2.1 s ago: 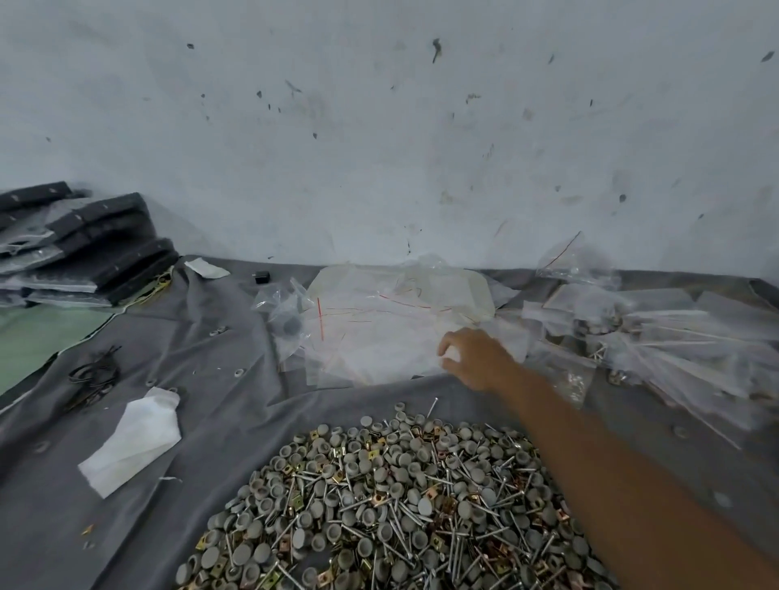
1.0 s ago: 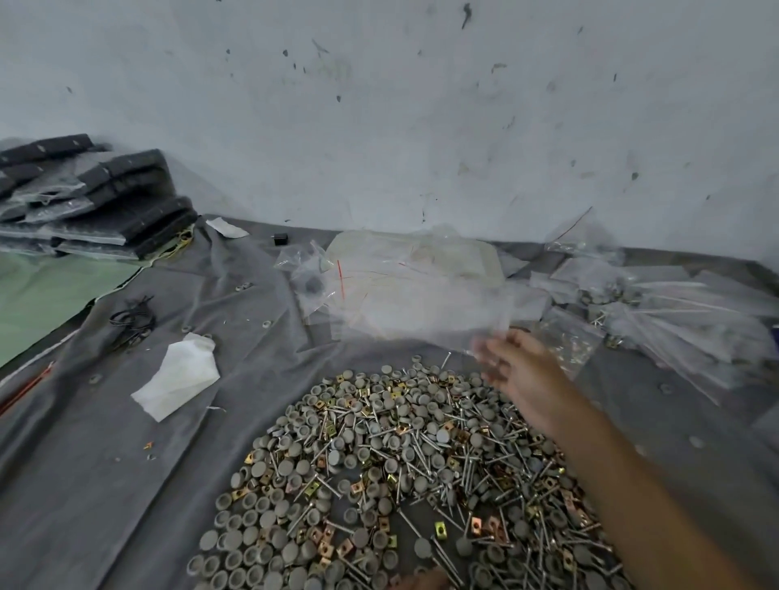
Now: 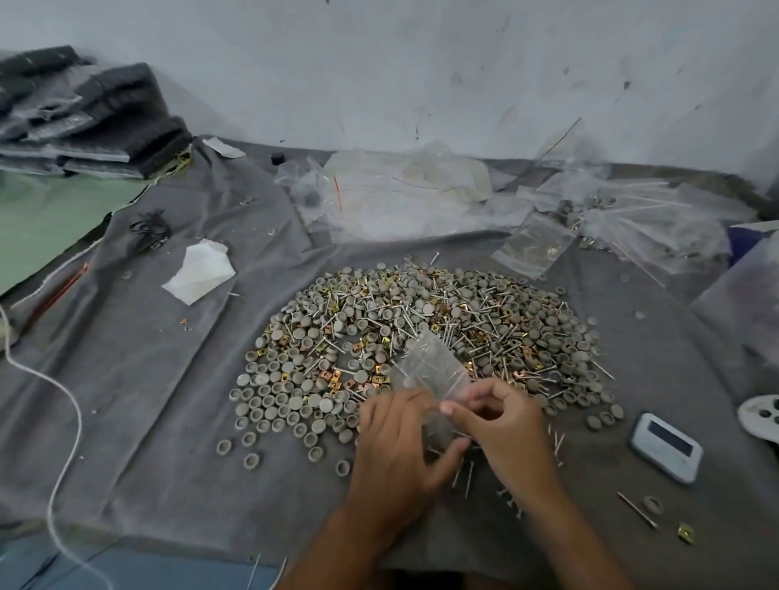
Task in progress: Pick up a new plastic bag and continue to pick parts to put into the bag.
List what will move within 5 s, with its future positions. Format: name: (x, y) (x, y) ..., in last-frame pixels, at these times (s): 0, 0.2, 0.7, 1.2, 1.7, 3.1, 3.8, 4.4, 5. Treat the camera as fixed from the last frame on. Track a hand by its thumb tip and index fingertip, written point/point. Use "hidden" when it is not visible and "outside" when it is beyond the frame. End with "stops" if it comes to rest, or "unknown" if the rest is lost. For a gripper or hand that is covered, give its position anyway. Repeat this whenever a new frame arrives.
small clear zip bag: (431, 377) (430, 367) (433, 357) (367, 348) (305, 322) (369, 348) (331, 324) (346, 330) (345, 331)
left hand: (462, 430)/(437, 406) (451, 419)/(433, 406) (438, 414)/(427, 401) (329, 362)/(331, 361) (295, 359)/(311, 346) (384, 370)/(381, 328) (340, 355)/(332, 326) (338, 368)/(337, 347) (350, 372)/(340, 348)
right hand: (439, 410)/(456, 405) (437, 412)/(449, 418) (426, 423)/(432, 416) (388, 385)/(398, 377) (370, 416)/(372, 409) (390, 364)/(388, 350) (394, 378)/(399, 370) (374, 398)/(363, 387) (360, 364)/(353, 360)

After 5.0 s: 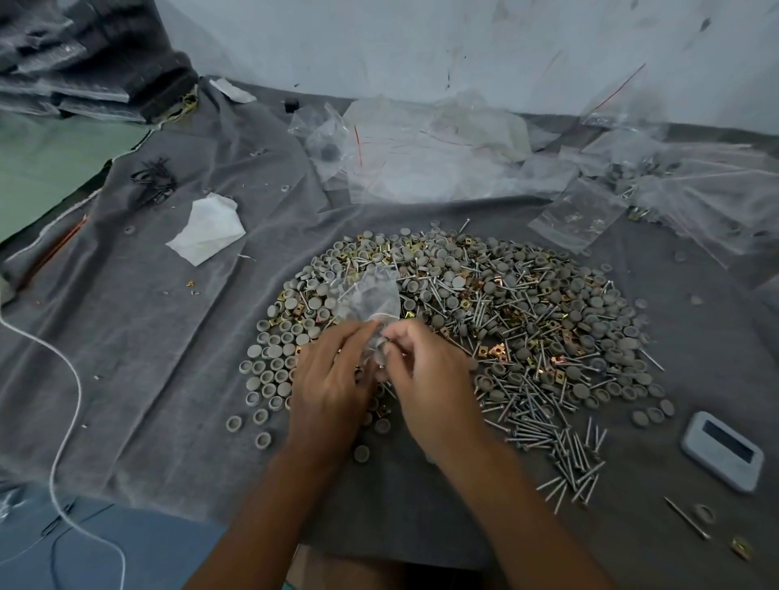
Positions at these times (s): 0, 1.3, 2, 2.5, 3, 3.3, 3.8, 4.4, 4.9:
small clear zip bag: (370, 304) (346, 316) (348, 318) (346, 320) (347, 315) (345, 316) (342, 321) (342, 316) (349, 318)
gray plastic cap: hidden hidden hidden (426, 375) (381, 354) (369, 337) hidden hidden hidden
left hand: (375, 350)/(364, 322) (359, 345)/(353, 312) (356, 343)/(354, 313) (360, 345)/(356, 315) (368, 351)/(358, 315) (369, 345)/(354, 312) stops
right hand: (387, 343)/(380, 338) (424, 352)/(422, 327) (439, 358)/(422, 349) (439, 357)/(428, 361) (386, 340)/(384, 331) (372, 337)/(373, 330) (375, 346)/(377, 337) (519, 390)/(514, 368) (535, 405)/(538, 417)

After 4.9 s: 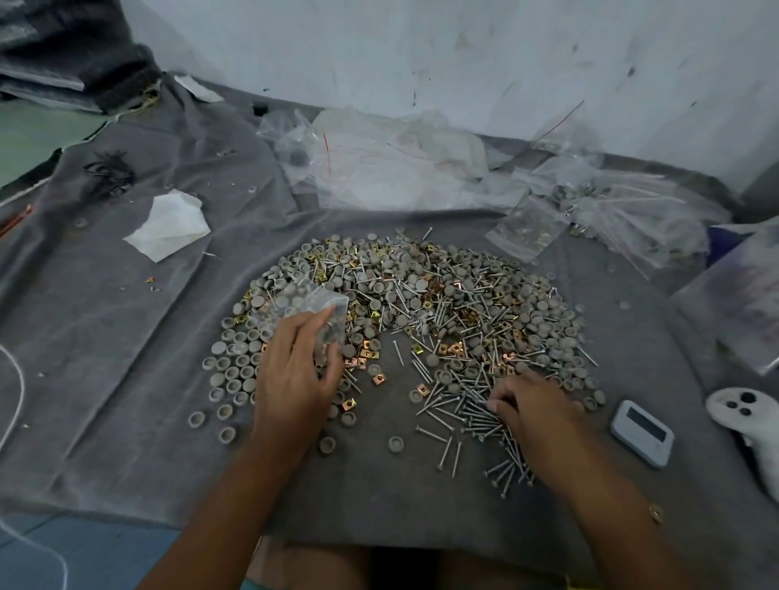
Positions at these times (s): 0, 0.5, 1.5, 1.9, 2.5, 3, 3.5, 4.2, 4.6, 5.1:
silver screw: hidden hidden hidden hidden (396, 366) (335, 330) hidden hidden hidden hidden
right hand: (488, 396)/(490, 407) (409, 348)/(408, 350) (441, 353)/(445, 338) (495, 407)/(497, 407) (398, 346)/(394, 351) (341, 329)/(340, 316) (449, 331)/(449, 321) (488, 404)/(489, 394) (482, 406)/(482, 392) (504, 396)/(492, 369)

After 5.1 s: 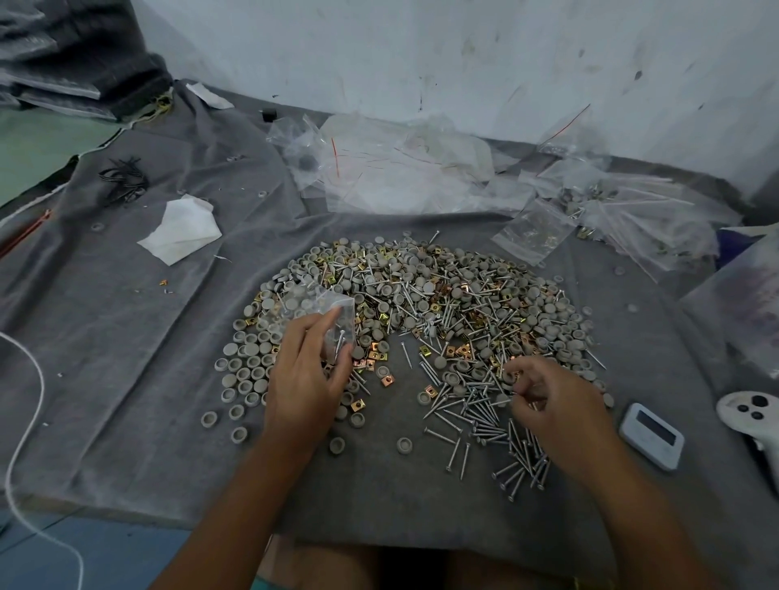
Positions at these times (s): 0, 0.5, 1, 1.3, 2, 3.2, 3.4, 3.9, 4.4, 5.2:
small clear zip bag: (324, 316) (324, 317) (325, 318) (321, 315) (317, 296) (310, 344) (314, 343) (324, 349) (327, 340) (314, 334)
silver screw: hidden (486, 389) (348, 327) (338, 338) hidden hidden hidden hidden hidden hidden
square brass clip nut: hidden hidden hidden hidden hidden hidden (380, 335) (341, 330) (327, 332) hidden
left hand: (348, 346)/(332, 306) (348, 347)/(330, 307) (354, 350)/(330, 308) (353, 344)/(328, 307) (343, 310)/(320, 262) (329, 365)/(313, 315) (335, 363)/(318, 310) (355, 344)/(342, 335) (326, 337)/(319, 341) (336, 351)/(325, 313)
right hand: (512, 399)/(500, 371) (487, 387)/(485, 390) (358, 325)/(360, 328) (346, 320)/(358, 319) (407, 361)/(404, 354) (382, 354)/(380, 343) (390, 345)/(384, 351) (353, 324)/(345, 323) (362, 315)/(352, 296) (308, 331)/(336, 278)

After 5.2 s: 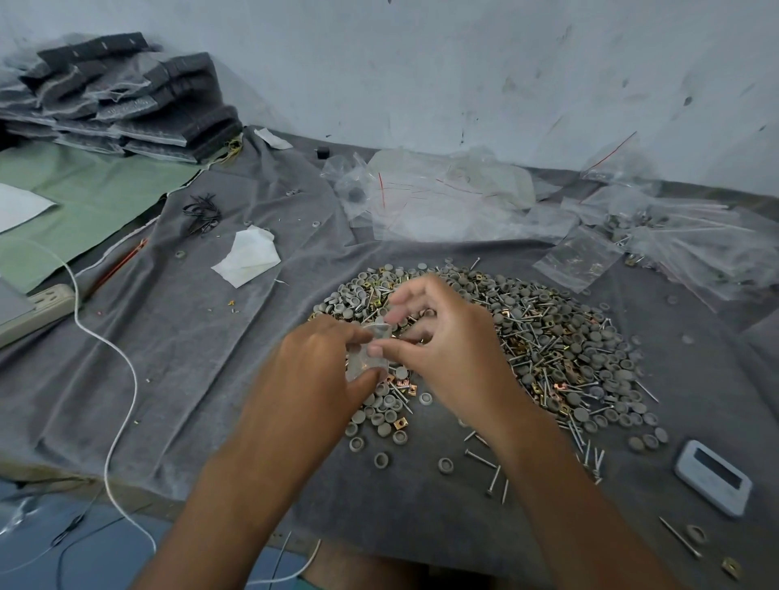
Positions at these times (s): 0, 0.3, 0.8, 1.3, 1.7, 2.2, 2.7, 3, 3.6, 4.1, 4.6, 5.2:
small clear zip bag: (368, 353) (368, 364) (368, 354) (363, 354) (366, 353) (368, 353) (367, 353) (367, 353) (378, 367) (376, 363) (377, 360) (383, 370)
square brass clip nut: hidden hidden hidden hidden hidden (401, 382) (402, 381) (419, 359) (387, 342) (396, 342) (393, 337) (393, 349)
left hand: (386, 369)/(376, 334) (390, 370)/(374, 343) (382, 372)/(373, 336) (376, 374)/(368, 338) (381, 374)/(373, 339) (382, 373)/(374, 338) (379, 372)/(374, 339) (378, 371)/(373, 336) (400, 370)/(387, 338) (399, 369)/(388, 337) (400, 348)/(386, 342) (389, 371)/(382, 360)
right hand: (363, 350)/(389, 304) (372, 352)/(374, 332) (409, 325)/(418, 312) (406, 390)/(415, 360) (405, 387)/(409, 383) (405, 379)/(405, 373) (401, 383)/(402, 375) (416, 365)/(423, 362) (385, 350)/(378, 328) (380, 361)/(385, 336) (384, 348)/(390, 335) (394, 335)/(394, 342)

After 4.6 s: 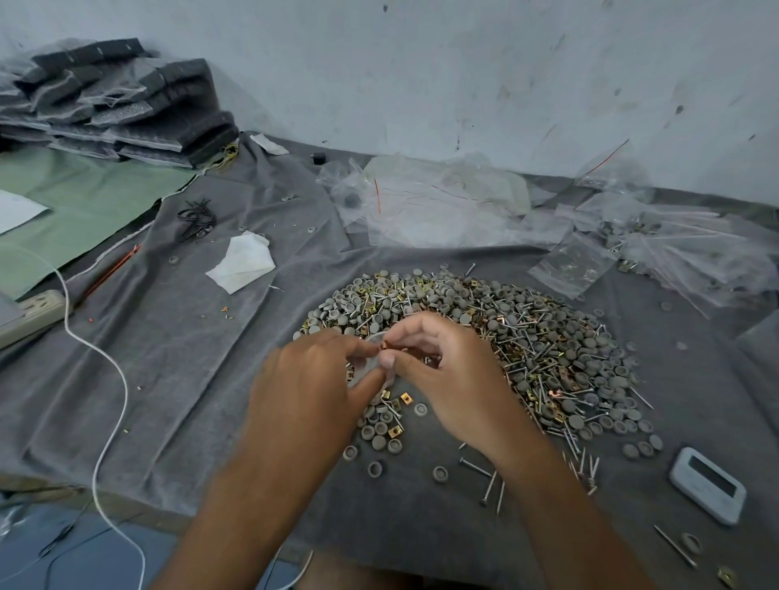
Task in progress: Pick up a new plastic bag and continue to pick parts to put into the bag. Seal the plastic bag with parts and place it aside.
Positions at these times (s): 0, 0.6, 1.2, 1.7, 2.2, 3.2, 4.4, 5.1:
small clear zip bag: (370, 369) (376, 379) (381, 360) (385, 394) (388, 395) (384, 399) (387, 373) (453, 391)
left hand: (393, 357)/(380, 350) (382, 379)/(375, 369) (394, 364)/(382, 358) (405, 366)/(395, 365) (398, 359)/(392, 363) (392, 374)/(388, 365) (374, 360)/(406, 335) (420, 364)/(431, 347)
right hand: (377, 356)/(383, 344) (387, 344)/(387, 350) (395, 347)/(393, 340) (397, 350)/(392, 341) (400, 346)/(401, 337) (388, 367)/(400, 338) (430, 327)/(423, 324) (502, 350)/(489, 361)

